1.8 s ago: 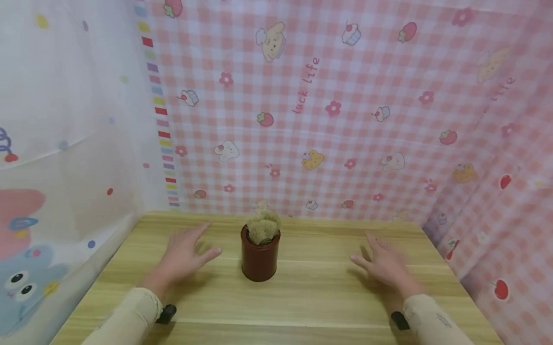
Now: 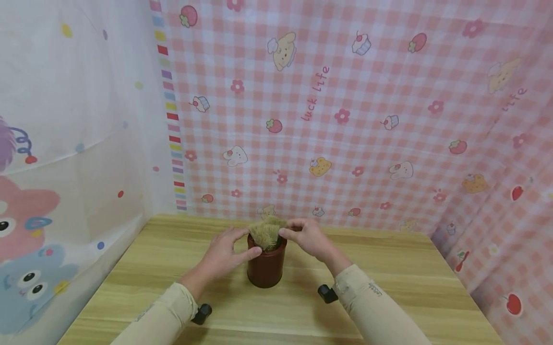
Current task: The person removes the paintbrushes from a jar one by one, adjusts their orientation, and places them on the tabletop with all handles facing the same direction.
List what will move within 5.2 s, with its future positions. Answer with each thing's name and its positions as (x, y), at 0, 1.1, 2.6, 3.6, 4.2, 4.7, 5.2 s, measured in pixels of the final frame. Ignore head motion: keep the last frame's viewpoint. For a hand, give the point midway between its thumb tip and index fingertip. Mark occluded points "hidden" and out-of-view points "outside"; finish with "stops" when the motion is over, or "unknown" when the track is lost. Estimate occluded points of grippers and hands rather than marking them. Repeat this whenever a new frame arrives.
yellow-handled paintbrush: (274, 232) (281, 219) (318, 225) (307, 266) (303, 275) stops
right hand: (281, 232) (285, 215) (329, 209) (311, 242) (306, 250) stops

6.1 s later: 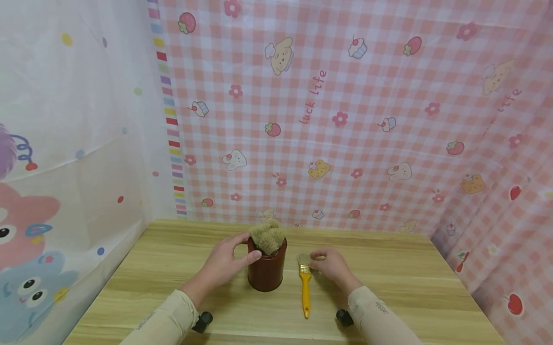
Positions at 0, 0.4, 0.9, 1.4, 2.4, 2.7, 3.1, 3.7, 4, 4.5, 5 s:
yellow-handled paintbrush: hidden hidden (276, 238) (275, 239) (289, 226) (319, 231) (334, 254) (324, 281) (322, 284) stops
right hand: (307, 255) (306, 247) (284, 233) (277, 234) (299, 200) (329, 204) (339, 228) (321, 252) (319, 254) stops

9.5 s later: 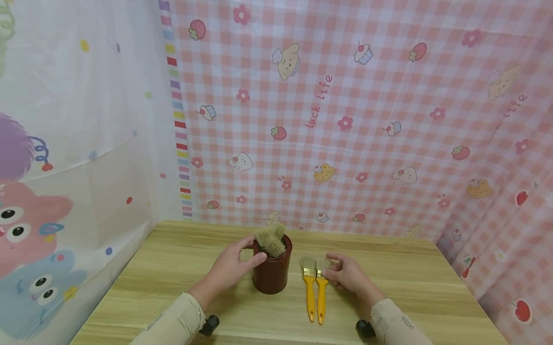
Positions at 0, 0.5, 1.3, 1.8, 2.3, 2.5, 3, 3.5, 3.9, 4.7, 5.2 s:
yellow-handled paintbrush: hidden hidden (275, 250) (275, 250) (274, 249) (274, 248) (280, 244) (287, 239) (306, 230) (327, 257) (332, 269)
right hand: (320, 259) (320, 259) (310, 249) (285, 247) (274, 247) (272, 245) (288, 226) (301, 215) (323, 207) (330, 229) (334, 240)

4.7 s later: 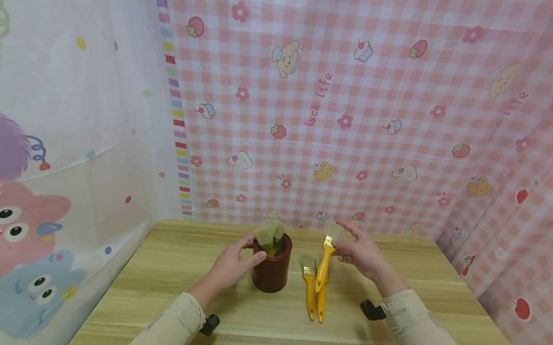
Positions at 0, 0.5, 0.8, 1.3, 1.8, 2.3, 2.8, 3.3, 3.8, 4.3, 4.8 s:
yellow-handled paintbrush: (327, 256) (332, 268) (333, 270) (334, 275) (336, 277) (336, 280) (335, 283) stops
right hand: (330, 227) (334, 238) (333, 242) (333, 245) (334, 247) (335, 249) (334, 253) (332, 257) stops

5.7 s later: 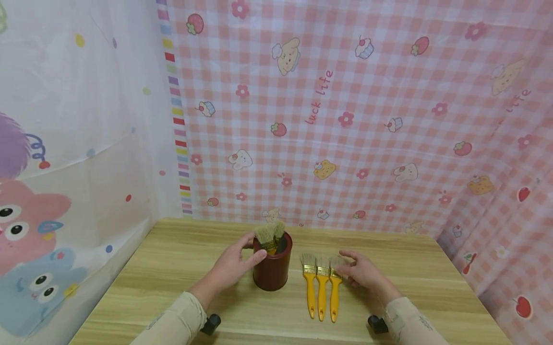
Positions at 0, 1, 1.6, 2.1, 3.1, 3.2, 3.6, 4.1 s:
yellow-handled paintbrush: (278, 234) (278, 234) (279, 233) (279, 230) (307, 215) (313, 215) (329, 221) (346, 237)
right hand: (333, 255) (297, 230) (280, 223) (272, 222) (322, 198) (328, 199) (341, 206) (352, 216)

